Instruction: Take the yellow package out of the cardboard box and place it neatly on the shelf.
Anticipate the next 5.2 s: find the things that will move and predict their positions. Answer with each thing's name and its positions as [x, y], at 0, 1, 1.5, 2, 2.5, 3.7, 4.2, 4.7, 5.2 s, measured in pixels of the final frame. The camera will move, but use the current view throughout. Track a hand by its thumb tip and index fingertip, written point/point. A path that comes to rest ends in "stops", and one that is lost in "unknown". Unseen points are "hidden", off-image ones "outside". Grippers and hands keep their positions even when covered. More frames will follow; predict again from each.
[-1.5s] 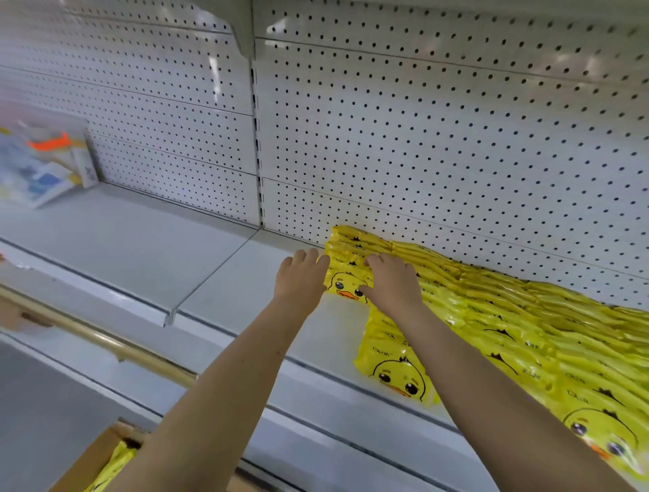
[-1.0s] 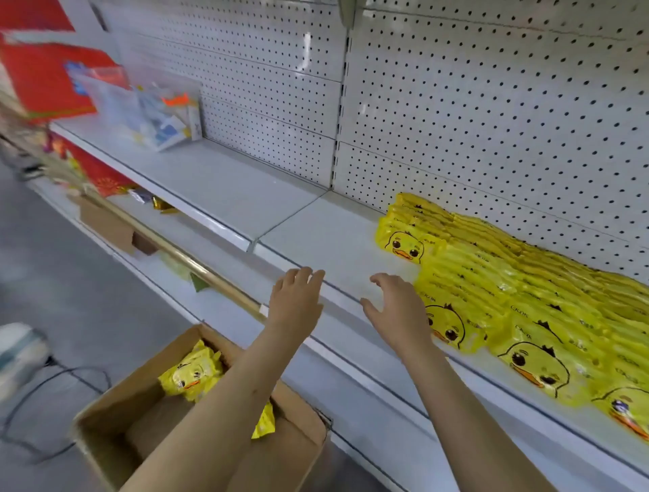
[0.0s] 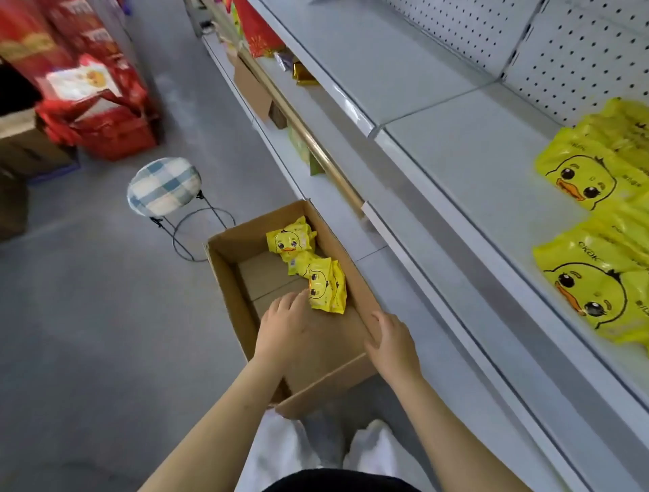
yellow duck-print package: [321, 285] [313, 270] [294, 315] [295, 333] [287, 329] [333, 198] [424, 175] [472, 166] [495, 165]
yellow duck-print package: [339, 289] [333, 278] [329, 293] [329, 298] [334, 310] [417, 231] [527, 177] [564, 168] [572, 173]
left hand: [308, 323]/[305, 286] [319, 287]/[325, 258] [297, 311]/[294, 300] [291, 336]/[294, 324] [285, 332]/[281, 328] [348, 188]/[333, 185] [434, 161]/[423, 161] [484, 145]/[474, 145] [502, 148]/[493, 149]
right hand: [363, 335]/[371, 311] [333, 293]/[345, 290] [333, 308]/[337, 306] [333, 312]/[337, 308] [339, 320]/[341, 320] [438, 230]/[447, 225] [554, 172]/[572, 165] [588, 161]/[599, 151] [606, 174]/[620, 157]

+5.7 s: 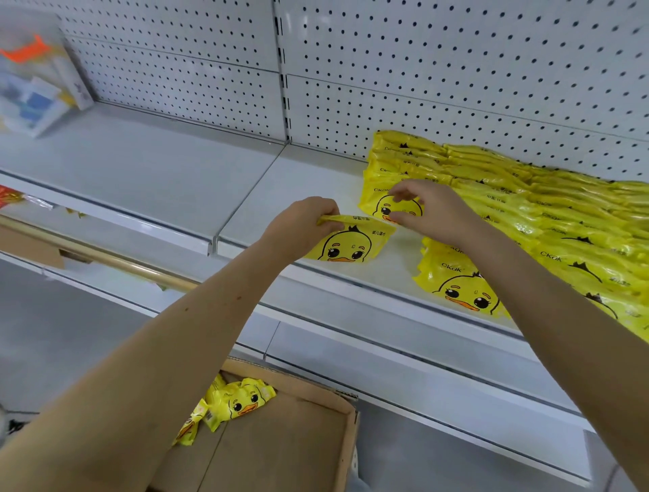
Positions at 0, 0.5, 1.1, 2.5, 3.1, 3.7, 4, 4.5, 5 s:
yellow duck-print package: [348, 239] [356, 237] [386, 212] stops
yellow duck-print package: [244, 398] [244, 398] [244, 398] [244, 398] [244, 398] [244, 398] [239, 396] [249, 408] [268, 445]
yellow duck-print package: [190, 423] [190, 423] [190, 423] [190, 423] [190, 423] [190, 423] [190, 423] [192, 419] [209, 443]
left hand: [340, 220]/[333, 225] [347, 223]/[345, 219] [332, 231]/[328, 208] [252, 476]/[246, 432] outside/[175, 463] [154, 440]/[143, 411] [176, 433]/[158, 411] [185, 434]/[163, 415] [198, 456]/[180, 439]
right hand: [390, 215]/[388, 195] [371, 238]/[372, 226] [409, 208]/[414, 196] [334, 469]/[343, 419] outside/[285, 466] [209, 434]/[229, 413] [225, 409]/[236, 390] [234, 416]/[238, 391] [248, 451]/[266, 423]

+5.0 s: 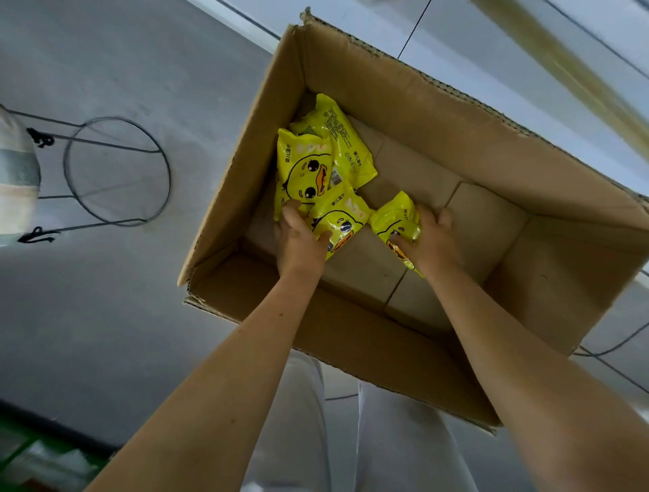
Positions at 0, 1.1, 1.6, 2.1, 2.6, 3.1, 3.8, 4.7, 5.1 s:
yellow duck-print package: [400, 229] [486, 325] outside outside hidden hidden hidden hidden hidden
yellow duck-print package: [337, 218] [374, 283] [609, 406] outside hidden hidden hidden hidden hidden
left hand: [327, 233]/[297, 207] [371, 297]/[340, 307] [644, 453]/[586, 439] unknown
right hand: [391, 238]/[415, 208] [501, 348]/[506, 334] outside unknown

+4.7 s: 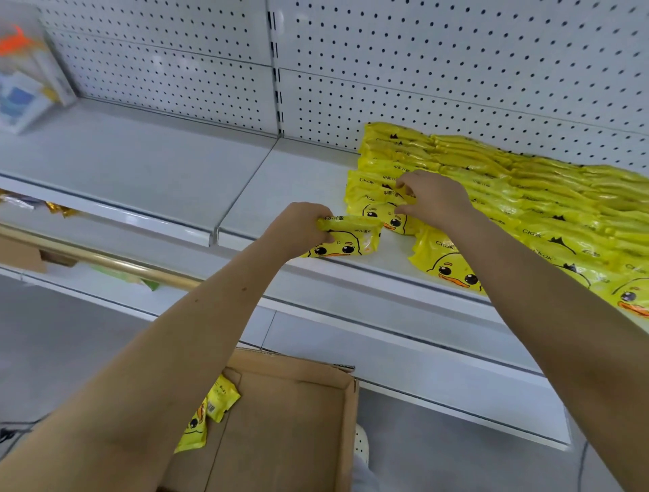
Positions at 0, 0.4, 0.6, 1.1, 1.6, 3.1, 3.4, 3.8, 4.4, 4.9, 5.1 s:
yellow duck-print package: [379, 205] [389, 194] [389, 194] [389, 194] hidden hidden hidden hidden hidden hidden hidden
yellow duck-print package: [341, 237] [374, 222] [385, 220] [383, 219] stops
yellow duck-print package: [193, 429] [193, 429] [193, 429] [193, 429] [193, 429] [193, 429] [193, 429] [193, 429] [192, 410] [196, 428] [196, 435]
yellow duck-print package: [221, 397] [221, 397] [221, 397] [221, 397] [221, 397] [221, 397] [221, 397] [221, 397] [213, 386] [234, 405] [248, 413]
left hand: [333, 238]/[329, 227] [361, 223]/[361, 210] [377, 218]/[379, 198] [375, 218]/[370, 188] [337, 240]/[335, 204] [167, 449]/[157, 408] [144, 442]/[139, 415] [179, 443]/[166, 434] [190, 423]/[173, 432] [192, 435]/[183, 442] [198, 438]/[192, 442]
right hand: [393, 210]/[397, 186] [413, 203]/[420, 193] [423, 198]/[426, 192] [407, 209]/[412, 198] [398, 227]/[406, 205] [259, 432]/[264, 391] [210, 432]/[221, 399] [221, 427]/[230, 407] [212, 395]/[228, 384] [233, 414]/[243, 411] [245, 428]/[256, 422]

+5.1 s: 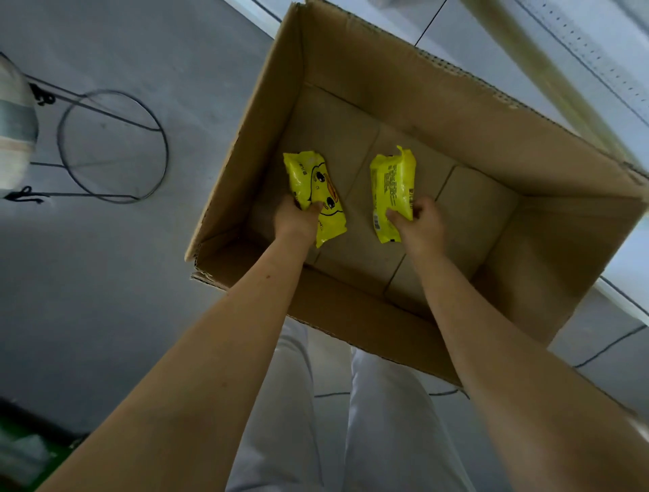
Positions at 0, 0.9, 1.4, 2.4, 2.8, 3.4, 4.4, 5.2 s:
yellow duck-print package: [315, 196] [349, 206] [356, 211] [610, 337] hidden hidden hidden hidden
yellow duck-print package: [393, 194] [376, 206] [401, 222] outside outside hidden hidden hidden
left hand: [321, 202]/[309, 203] [352, 204]/[346, 204] [351, 208]/[353, 209] outside unknown
right hand: [387, 211]/[402, 210] [381, 207]/[384, 205] [400, 225]/[409, 221] outside unknown

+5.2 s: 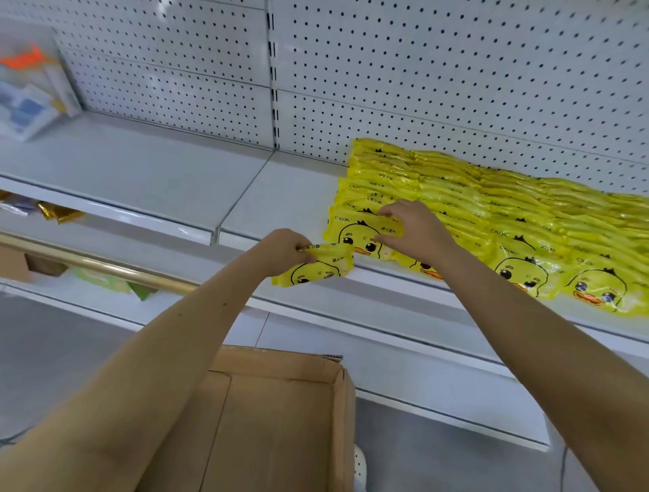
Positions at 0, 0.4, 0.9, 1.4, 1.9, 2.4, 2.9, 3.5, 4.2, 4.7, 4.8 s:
yellow duck-print package: [315, 265] [324, 257] [333, 258] [362, 238] [362, 239] [361, 236] [360, 230] stops
yellow duck-print package: [362, 229] [363, 213] [363, 213] [363, 213] hidden hidden hidden hidden hidden hidden hidden
left hand: [316, 255]/[308, 257] [324, 253]/[319, 248] [315, 263]/[315, 246] [336, 231]/[337, 223] [345, 246]/[340, 214] [346, 240]/[342, 204] [344, 244]/[335, 206] [344, 277]/[351, 242] [371, 259]/[370, 228] [381, 246]/[381, 219] [380, 245]/[381, 218]
right hand: [374, 239]/[377, 213] [343, 262]/[341, 240] [356, 256]/[358, 252] [380, 242]/[389, 226] [389, 252]/[385, 220] [385, 249]/[385, 216] [381, 253]/[396, 220] [437, 295]/[474, 267] [436, 273]/[452, 247] [434, 253]/[441, 226] [435, 253]/[441, 225]

